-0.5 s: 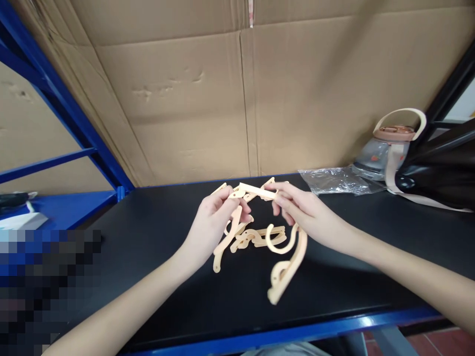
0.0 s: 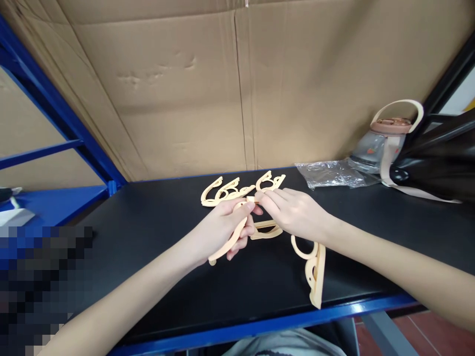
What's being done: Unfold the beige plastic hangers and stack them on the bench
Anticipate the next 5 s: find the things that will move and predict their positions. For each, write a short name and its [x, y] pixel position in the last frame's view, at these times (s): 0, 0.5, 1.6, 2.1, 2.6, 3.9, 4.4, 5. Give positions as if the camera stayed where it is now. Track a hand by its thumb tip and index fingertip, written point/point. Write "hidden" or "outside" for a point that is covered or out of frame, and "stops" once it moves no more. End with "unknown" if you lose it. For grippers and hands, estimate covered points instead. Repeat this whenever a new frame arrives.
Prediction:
beige plastic folding hanger: [301, 242] [338, 244] [251, 185] [216, 177] [184, 167] [217, 301] [221, 306] [216, 297]
left hand: [257, 201]/[258, 216] [262, 210]/[264, 225] [250, 191]/[257, 210] [237, 185]/[242, 186] [213, 175]/[211, 175] [248, 216]/[250, 210] [238, 230]/[246, 229] [241, 221]/[242, 232]
right hand: [267, 202]/[261, 202] [273, 202]/[268, 203] [273, 184]/[268, 200] [286, 175]/[279, 189] [307, 144]/[279, 190] [265, 211]/[280, 231] [263, 215]/[277, 233] [258, 221]/[271, 236]

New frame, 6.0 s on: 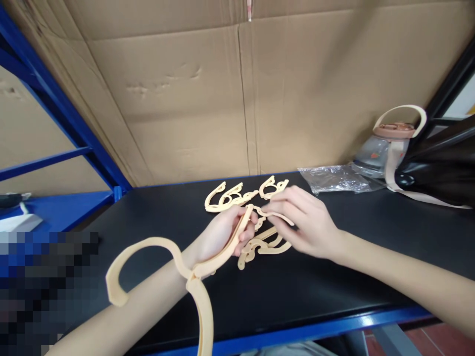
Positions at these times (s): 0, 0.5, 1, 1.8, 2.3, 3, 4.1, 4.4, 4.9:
beige plastic folding hanger: [193, 277] [227, 262] [250, 215] [254, 212] [252, 207] [256, 205] [260, 206] [285, 216] [285, 216]
beige plastic folding hanger: [272, 188] [272, 188] [272, 188] [272, 188] [272, 188] [272, 188] [272, 188] [270, 186] [275, 175]
left hand: [249, 210]/[257, 223] [219, 191]/[225, 192] [268, 212]/[260, 240] [254, 205]/[251, 231] [271, 237]/[255, 249] [258, 219]/[254, 204] [258, 218]/[254, 230] [247, 218]/[252, 209] [258, 219]/[258, 204]
right hand: [272, 221]/[264, 219] [249, 289]/[241, 284] [272, 217]/[270, 215] [269, 214]/[273, 225] [273, 202]/[276, 211] [272, 208]/[262, 202] [276, 204]/[266, 206] [278, 189]/[269, 182] [286, 180]/[285, 181]

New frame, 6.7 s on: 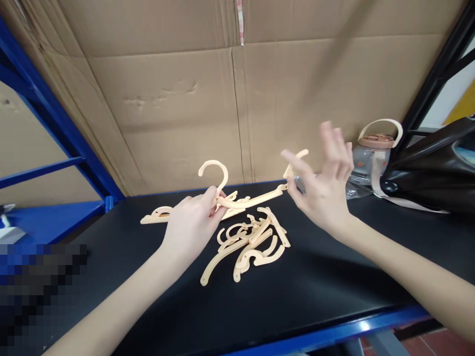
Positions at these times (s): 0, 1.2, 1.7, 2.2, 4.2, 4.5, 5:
beige plastic folding hanger: [223, 201] [216, 177] [175, 228] [216, 294] [247, 213] [249, 195] [215, 238]
left hand: [221, 202]/[220, 202] [194, 175]/[207, 172] [250, 219]/[250, 202] [237, 221]/[238, 234] unknown
right hand: [291, 180]/[287, 158] [274, 197]/[272, 198] [264, 214]/[262, 219] [258, 221]/[263, 228] [261, 196]/[263, 199] [267, 195]/[276, 198] [272, 215]/[265, 220]

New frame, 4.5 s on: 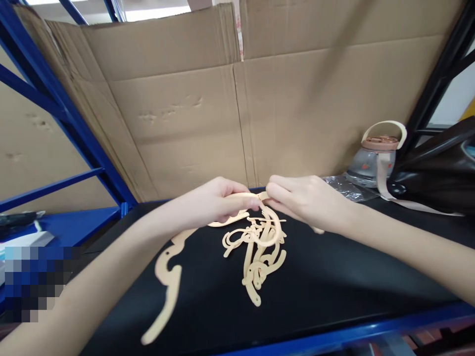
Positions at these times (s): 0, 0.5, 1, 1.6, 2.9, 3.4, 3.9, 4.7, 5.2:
beige plastic folding hanger: [249, 201] [220, 241] [205, 243] [216, 269] [208, 259] [240, 257] [260, 218] [260, 232] [258, 235]
left hand: [263, 202]/[247, 218] [259, 223]/[251, 226] [246, 204]/[237, 212] [252, 214]/[249, 229] [231, 205]/[236, 200] [220, 201]/[221, 194] [234, 215]/[242, 209] [239, 243]/[252, 235] unknown
right hand: [266, 201]/[276, 203] [273, 219]/[267, 224] [275, 202]/[272, 208] [251, 215]/[261, 233] [261, 214]/[265, 213] [235, 278]/[240, 291] [258, 222]/[263, 234] [261, 230]/[273, 244] [260, 234]/[277, 246]

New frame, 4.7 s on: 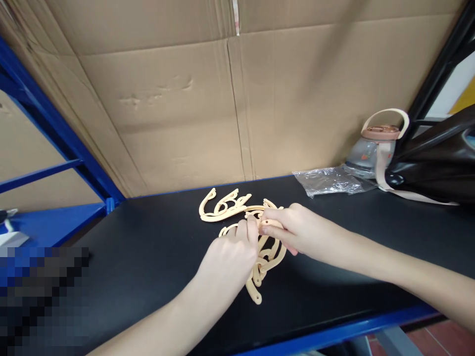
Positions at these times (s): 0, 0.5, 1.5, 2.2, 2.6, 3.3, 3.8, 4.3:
beige plastic folding hanger: [260, 227] [257, 230] [243, 212] [231, 234] [223, 239] hidden hidden hidden
beige plastic folding hanger: [211, 207] [211, 207] [211, 207] [211, 207] [214, 197] [234, 185] [253, 196] [234, 211]
right hand: [261, 225]/[275, 240] [260, 229]/[278, 241] [262, 210]/[269, 217] [263, 209]/[265, 208] [264, 209]/[262, 204] [258, 213]/[263, 220] [261, 213]/[257, 218] [288, 171]/[293, 176]

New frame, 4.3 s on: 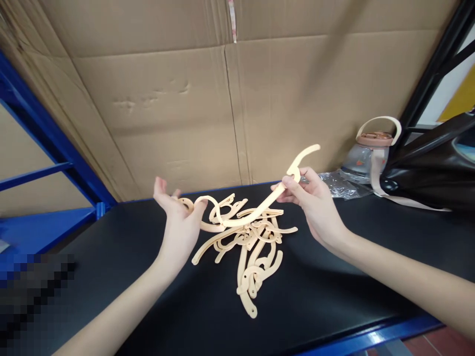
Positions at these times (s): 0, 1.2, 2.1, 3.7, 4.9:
beige plastic folding hanger: [226, 223] [179, 240] [172, 266] [241, 247] [237, 236]
left hand: [197, 199]/[169, 168] [230, 232]/[243, 228] [227, 234]/[234, 242] unknown
right hand: [285, 178]/[290, 182] [267, 222]/[266, 229] [255, 231]/[267, 237] [258, 239]/[251, 238] [259, 238]/[260, 231]

